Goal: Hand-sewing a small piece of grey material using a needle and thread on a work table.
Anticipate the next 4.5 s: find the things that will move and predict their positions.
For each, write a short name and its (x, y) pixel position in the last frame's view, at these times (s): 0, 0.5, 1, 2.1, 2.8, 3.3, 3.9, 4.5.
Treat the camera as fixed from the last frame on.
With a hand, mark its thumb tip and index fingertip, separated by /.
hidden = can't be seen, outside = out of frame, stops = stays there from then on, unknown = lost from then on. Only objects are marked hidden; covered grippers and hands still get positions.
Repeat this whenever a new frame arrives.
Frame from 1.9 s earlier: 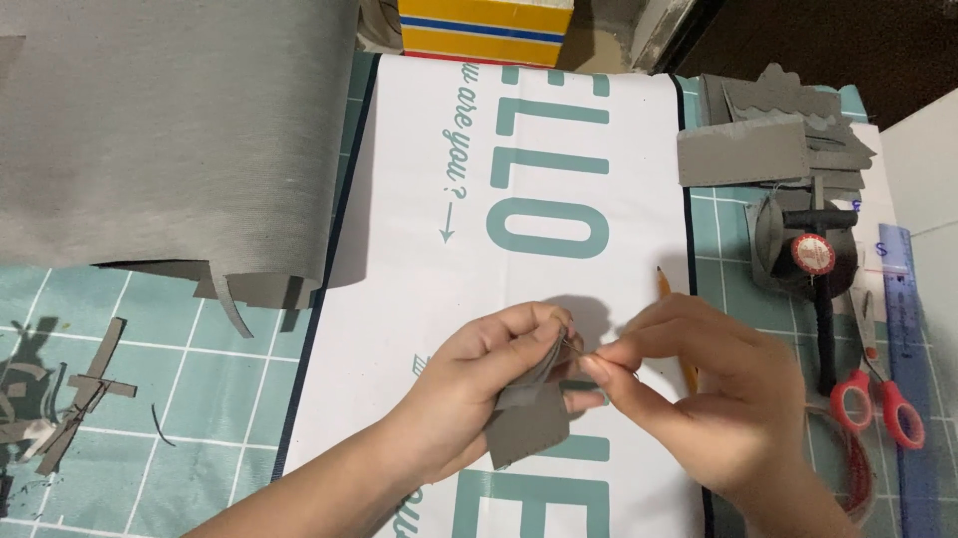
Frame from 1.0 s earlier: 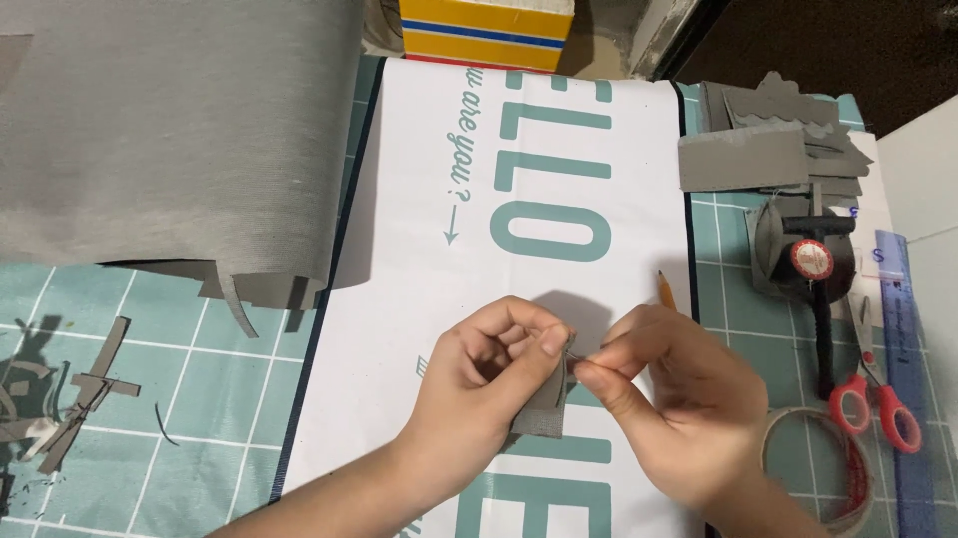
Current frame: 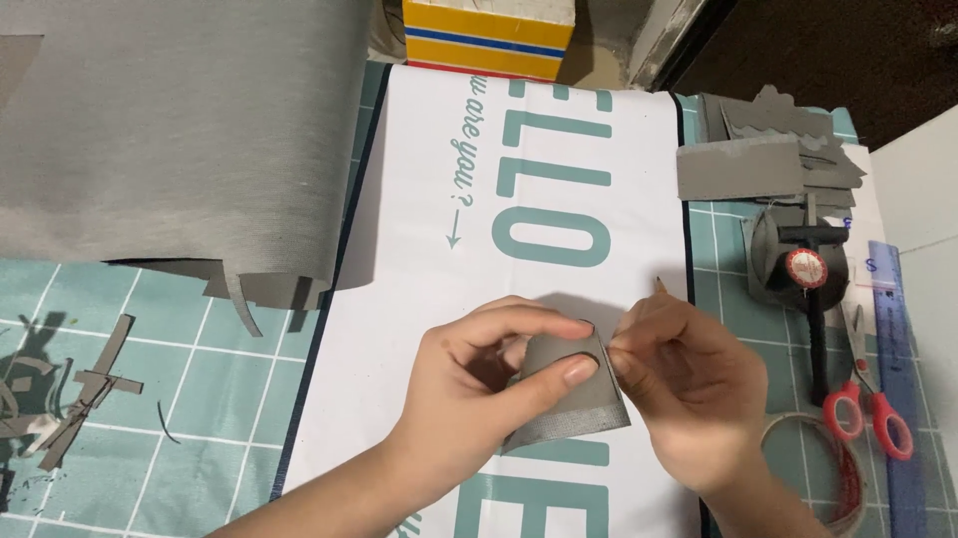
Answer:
small grey stitched piece of material: (572, 393) (568, 387) (553, 369) (554, 378) (569, 395) (564, 366) (568, 371) (582, 378)
sewing needle with dark thread: (605, 348) (595, 336) (576, 319) (572, 330) (734, 321) (611, 333) (587, 324) (585, 332)
left hand: (583, 368)/(584, 335) (578, 360)/(579, 328) (570, 342)/(572, 318) (559, 349)/(577, 330) (578, 354)/(579, 315) (556, 328)/(562, 319) (553, 328)/(554, 317) (564, 335)/(555, 323)
right hand: (614, 357)/(621, 359) (617, 357)/(606, 340) (586, 334)/(593, 302) (584, 332)/(578, 335) (759, 304)/(769, 305) (636, 332)/(629, 323) (604, 343)/(601, 337) (605, 342)/(607, 348)

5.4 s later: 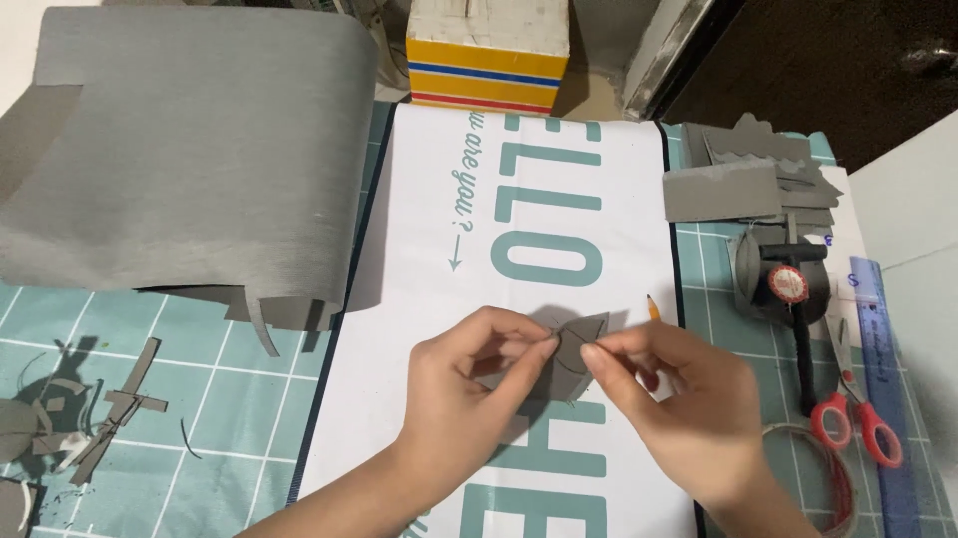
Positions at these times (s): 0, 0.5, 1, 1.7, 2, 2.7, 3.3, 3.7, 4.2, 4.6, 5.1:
small grey stitched piece of material: (570, 362) (594, 380) (588, 405) (587, 423) (585, 412) (591, 416) (529, 410) (550, 402) (558, 405) (558, 405) (573, 377)
sewing needle with dark thread: (575, 338) (597, 371) (610, 345) (663, 325) (661, 310) (643, 343) (630, 326) (642, 339) (596, 352) (596, 352) (586, 360)
left hand: (547, 347)/(547, 344) (575, 375)/(579, 361) (579, 384)/(575, 362) (572, 374)/(584, 359) (563, 359)/(573, 349) (570, 370)/(575, 360) (531, 339)/(600, 326) (551, 346)/(583, 342) (560, 353)/(576, 339) (559, 356)/(576, 341) (556, 392)/(577, 371)
right hand: (594, 352)/(597, 368) (623, 336)/(611, 341) (625, 319)/(613, 329) (711, 278)/(706, 289) (685, 284)/(666, 293) (661, 340)/(657, 334) (637, 339)/(637, 339) (658, 347)/(660, 344) (610, 363)/(631, 371) (612, 361)/(632, 370) (600, 361)/(609, 371)

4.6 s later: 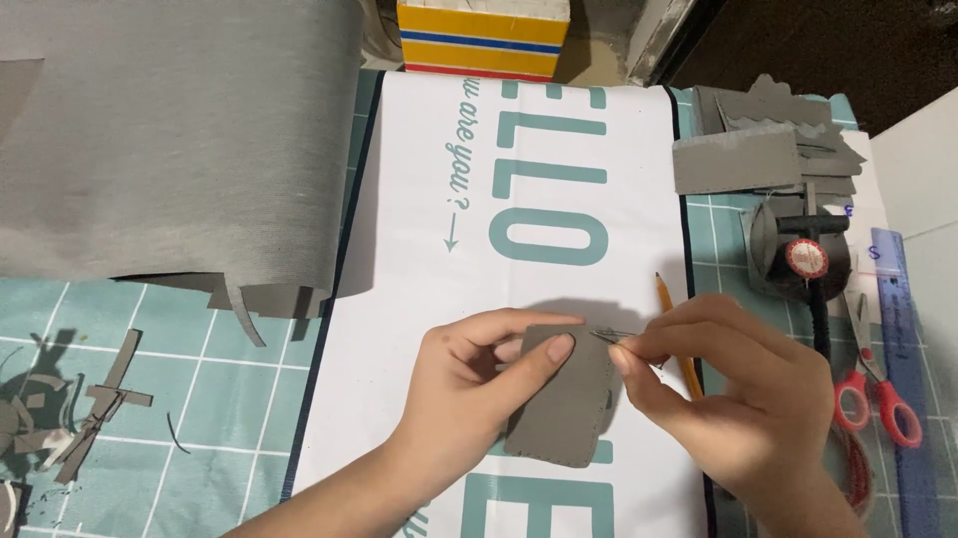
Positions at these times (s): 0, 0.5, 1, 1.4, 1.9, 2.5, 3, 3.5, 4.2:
small grey stitched piece of material: (563, 396) (579, 366) (559, 357) (589, 388) (580, 397) (567, 398) (570, 358) (585, 361) (571, 357)
sewing needle with dark thread: (603, 338) (593, 346) (587, 333) (611, 339) (599, 346) (657, 391) (616, 324) (586, 326) (583, 328)
left hand: (564, 344)/(582, 327) (560, 382)/(583, 359) (538, 358)/(550, 344) (527, 356)/(547, 395) (573, 346)/(566, 345) (553, 331)/(541, 343) (542, 322)/(549, 311) (561, 338)/(569, 320) (550, 346)/(553, 335)
right hand: (621, 348)/(642, 356) (607, 347)/(617, 359) (606, 353)/(622, 342) (631, 354)/(649, 294) (658, 346)/(627, 323) (715, 393)/(680, 403) (629, 340)/(638, 326) (608, 346)/(609, 343) (604, 351)/(606, 344)

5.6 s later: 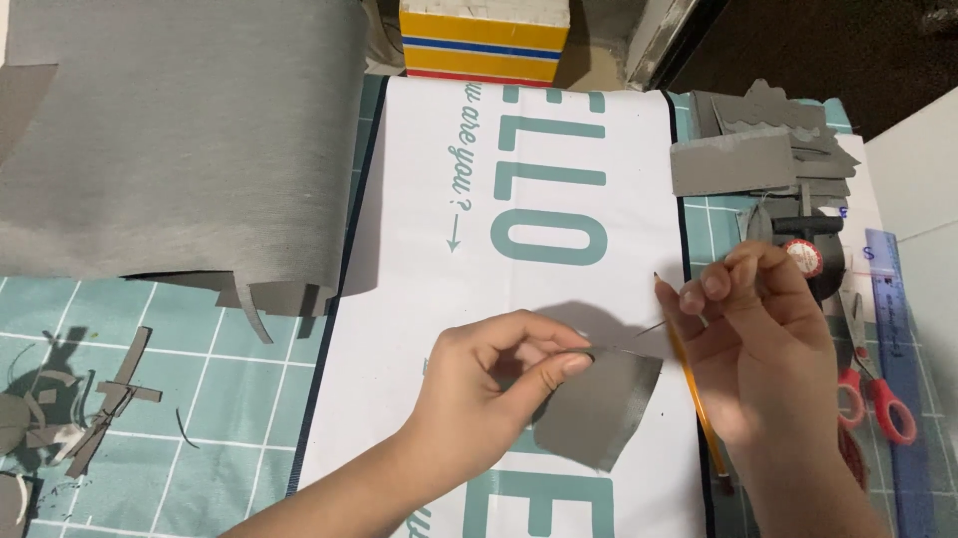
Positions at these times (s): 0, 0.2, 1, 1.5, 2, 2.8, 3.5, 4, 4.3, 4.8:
small grey stitched piece of material: (597, 408) (581, 406) (548, 362) (555, 381) (553, 380) (555, 361) (566, 340) (583, 377) (579, 375) (584, 411)
sewing needle with dark thread: (675, 312) (654, 303) (644, 308) (637, 321) (586, 328) (587, 324) (593, 331) (612, 359) (607, 335) (629, 347)
left hand: (581, 361)/(583, 352) (564, 339)/(567, 318) (541, 313)/(528, 365) (545, 319)/(566, 324) (544, 322)/(544, 349) (557, 339)/(557, 333) (568, 363)/(567, 336) (564, 343)/(562, 302) (567, 339)/(550, 337) (566, 351)/(546, 369)
right hand: (736, 267)/(734, 274) (688, 280)/(670, 290) (670, 307)/(655, 322) (663, 322)/(658, 306) (605, 340)/(618, 337) (608, 338)/(612, 334) (610, 360)/(616, 336) (626, 358)/(650, 338) (660, 312)/(649, 294) (632, 356)/(640, 365)

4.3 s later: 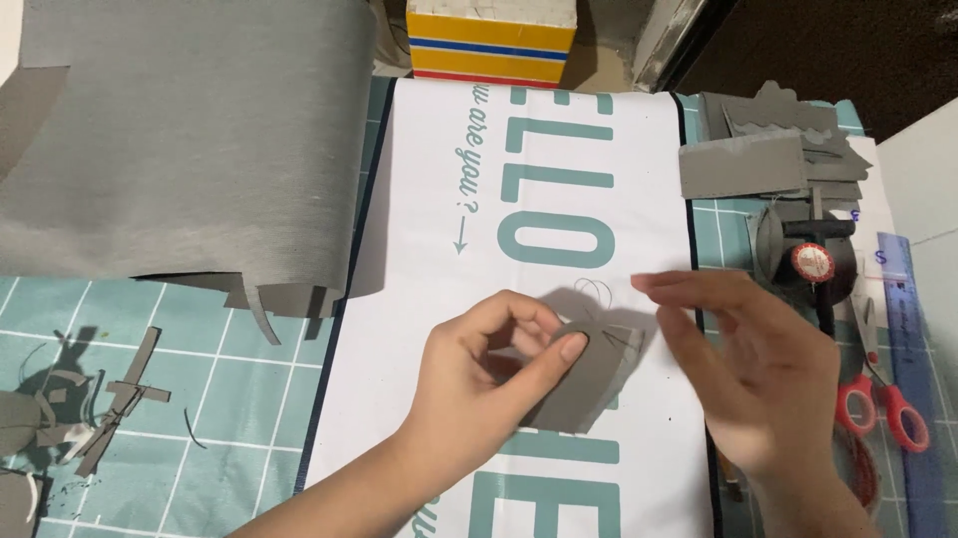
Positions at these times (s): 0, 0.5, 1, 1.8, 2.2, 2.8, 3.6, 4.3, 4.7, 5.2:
small grey stitched piece of material: (587, 378) (592, 414) (585, 369) (588, 368) (594, 349) (594, 336) (629, 383) (610, 413) (603, 417) (567, 377)
sewing needle with dark thread: (615, 338) (638, 350) (616, 329) (603, 335) (604, 341) (609, 343) (640, 363) (700, 296) (709, 298) (640, 335)
left hand: (574, 341)/(557, 339) (574, 354)/(553, 371) (560, 335)/(571, 321) (567, 344)/(580, 325) (564, 361)/(579, 347) (573, 362)/(565, 356) (596, 390)/(606, 384) (589, 367)/(588, 355) (586, 356)/(584, 354) (549, 321)/(558, 321)
right hand: (669, 315)/(658, 297) (640, 359)/(648, 368) (642, 348)/(643, 335) (622, 357)/(630, 358) (617, 364)/(626, 365) (625, 372)/(633, 364) (659, 327)/(652, 348) (730, 271)/(725, 284) (739, 267)/(736, 279) (654, 317)/(631, 322)

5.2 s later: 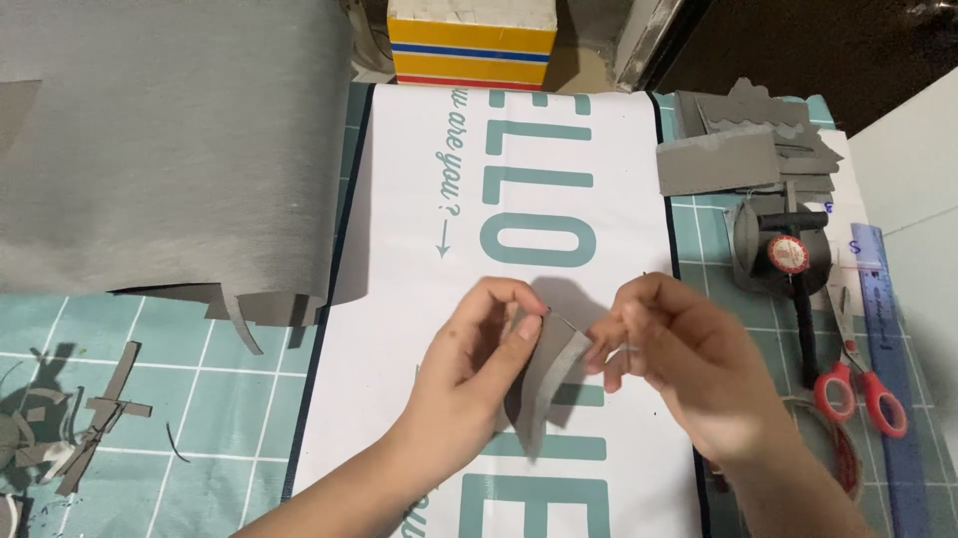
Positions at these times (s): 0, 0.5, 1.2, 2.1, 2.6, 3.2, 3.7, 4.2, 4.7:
small grey stitched piece of material: (549, 377) (546, 374) (550, 380) (555, 400) (565, 406) (566, 405) (576, 358) (541, 332) (588, 361)
sewing needle with dark thread: (621, 332) (629, 323) (666, 299) (597, 336) (594, 353) (597, 352) (596, 357) (600, 364) (601, 381)
left hand: (530, 321)/(539, 321) (522, 317)/(525, 350) (529, 326)/(540, 344) (540, 333)/(547, 344) (549, 349)/(553, 349) (551, 356)/(555, 349) (551, 379)/(556, 366) (566, 367)/(570, 378) (566, 380)/(574, 386)
right hand: (634, 314)/(612, 319) (644, 302)/(630, 320) (714, 273)/(696, 267) (620, 353)/(620, 343) (610, 372)/(627, 371) (611, 363)/(629, 372) (605, 371)/(617, 375) (604, 362)/(614, 362) (604, 368)/(615, 372)

